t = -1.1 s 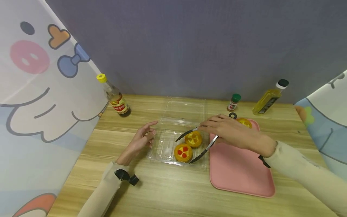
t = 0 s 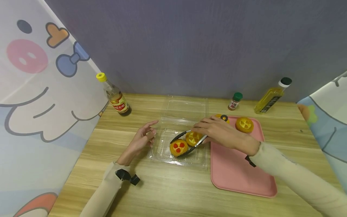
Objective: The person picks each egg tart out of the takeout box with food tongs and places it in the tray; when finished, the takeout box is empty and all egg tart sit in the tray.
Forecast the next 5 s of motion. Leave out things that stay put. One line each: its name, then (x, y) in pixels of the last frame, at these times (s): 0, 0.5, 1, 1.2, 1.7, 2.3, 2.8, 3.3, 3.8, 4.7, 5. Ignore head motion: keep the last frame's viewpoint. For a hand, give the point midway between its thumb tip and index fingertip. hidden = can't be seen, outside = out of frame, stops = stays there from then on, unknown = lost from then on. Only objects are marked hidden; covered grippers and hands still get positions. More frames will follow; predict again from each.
metal food tongs with black tips: (200, 136) (199, 135) (201, 136) (205, 135) (223, 134) (247, 134) (256, 140) (255, 145) (254, 143) (240, 135) (227, 133)
egg tart with red fruit topping: (179, 148) (177, 146) (177, 145) (179, 143) (194, 137) (215, 132) (225, 138) (223, 142) stops
right hand: (198, 138) (197, 139) (199, 139) (203, 139) (223, 137) (249, 136) (255, 143) (254, 148) (253, 147) (239, 138) (227, 138)

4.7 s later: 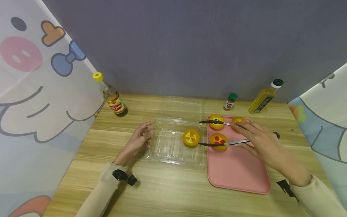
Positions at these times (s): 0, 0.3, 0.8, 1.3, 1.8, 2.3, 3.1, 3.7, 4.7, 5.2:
metal food tongs with black tips: (236, 134) (224, 132) (216, 134) (213, 136) (204, 138) (205, 139) (205, 141) (209, 140) (253, 139) (268, 144)
egg tart with yellow fruit topping: (191, 138) (191, 138) (191, 138) (191, 139) (180, 140) (178, 140) (179, 141) (181, 138) (220, 128) (237, 131)
right hand: (236, 137) (224, 136) (214, 138) (213, 136) (204, 138) (202, 142) (203, 143) (208, 143) (252, 141) (271, 147)

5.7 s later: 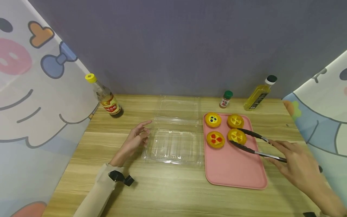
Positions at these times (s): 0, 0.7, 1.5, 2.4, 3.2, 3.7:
metal food tongs with black tips: (268, 149) (267, 149) (273, 145) (285, 137) (281, 140) (280, 140)
right hand: (273, 153) (272, 155) (276, 147) (288, 137) (284, 141) (282, 139)

